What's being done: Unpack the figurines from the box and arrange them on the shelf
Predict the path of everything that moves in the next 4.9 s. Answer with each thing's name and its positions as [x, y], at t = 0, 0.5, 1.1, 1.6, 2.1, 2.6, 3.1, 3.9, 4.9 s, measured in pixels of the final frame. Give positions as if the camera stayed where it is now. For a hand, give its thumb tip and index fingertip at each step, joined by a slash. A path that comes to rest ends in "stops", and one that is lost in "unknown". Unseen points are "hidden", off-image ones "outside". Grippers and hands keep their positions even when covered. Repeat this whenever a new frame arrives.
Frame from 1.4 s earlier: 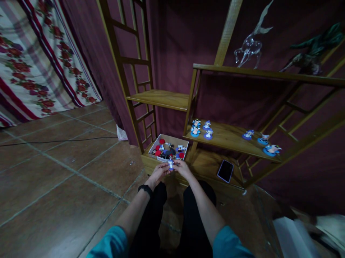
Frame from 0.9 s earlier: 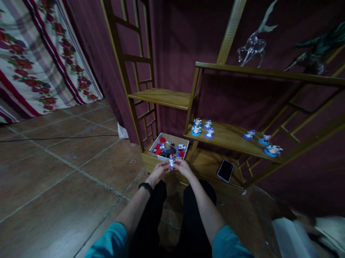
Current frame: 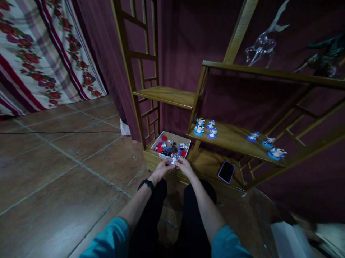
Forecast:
white duck figurine on purple base: [174, 161] [174, 162] [175, 161] [175, 161] [175, 161] [185, 159] [260, 141] [259, 144] [260, 146]
right hand: [175, 162]/[174, 161] [174, 163]/[174, 161] [175, 162]/[174, 162] [175, 163]/[175, 161] [175, 163]/[175, 160] [184, 161]/[185, 158] [261, 142]/[262, 135] [260, 144]/[257, 138] [267, 153]/[266, 148]

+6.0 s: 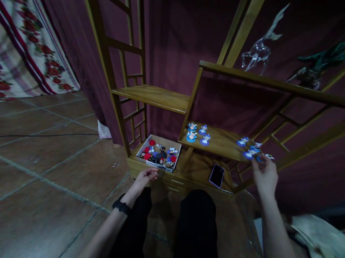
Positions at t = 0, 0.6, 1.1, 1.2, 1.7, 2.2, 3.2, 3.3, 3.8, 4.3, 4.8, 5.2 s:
white duck figurine on purple base: [169, 159] [169, 159] [169, 159] [170, 154] [169, 152] [170, 151] [171, 153] [170, 152] [169, 151] [165, 150] stops
left hand: [158, 173]/[158, 170] [161, 148]/[161, 148] [151, 147]/[151, 145] [150, 147]/[151, 144] [147, 145]/[148, 143] [148, 143]/[148, 141] [148, 144]/[149, 141] [149, 144]/[149, 141] [155, 146]/[156, 144] [162, 149]/[161, 147] stops
right hand: [255, 163]/[262, 158] [173, 162]/[169, 160] [165, 162]/[166, 156] [165, 163]/[165, 155] [168, 147]/[167, 147] [170, 152]/[169, 152] [167, 155]/[168, 154] [166, 155]/[167, 154] [168, 149]/[168, 148] [167, 146]/[167, 146] [166, 145]/[166, 142] [163, 146]/[164, 143]

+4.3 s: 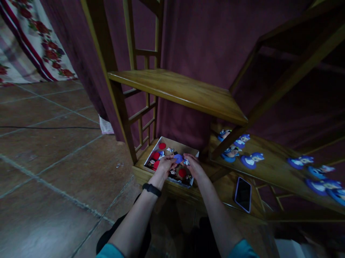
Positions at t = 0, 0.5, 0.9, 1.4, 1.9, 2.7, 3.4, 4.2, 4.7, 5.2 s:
white duck figurine on purple base: [181, 159] [181, 158] [180, 158] [180, 158] [180, 159] [180, 157] [180, 158] [184, 193] [182, 195] [177, 192]
left hand: [178, 160]/[177, 157] [178, 161]/[177, 158] [178, 161]/[177, 159] [176, 161]/[176, 158] [176, 162]/[175, 160] [178, 160]/[178, 157] [178, 161]/[178, 159] [187, 197]/[184, 194] [182, 200]/[181, 197] [178, 199]/[177, 194]
right hand: [185, 156]/[185, 155] [185, 155]/[185, 150] [181, 156]/[181, 151] [181, 157]/[180, 151] [181, 160]/[179, 154] [182, 158]/[182, 157] [183, 161]/[182, 159] [189, 200]/[185, 195] [190, 202]/[188, 195] [183, 203]/[182, 192]

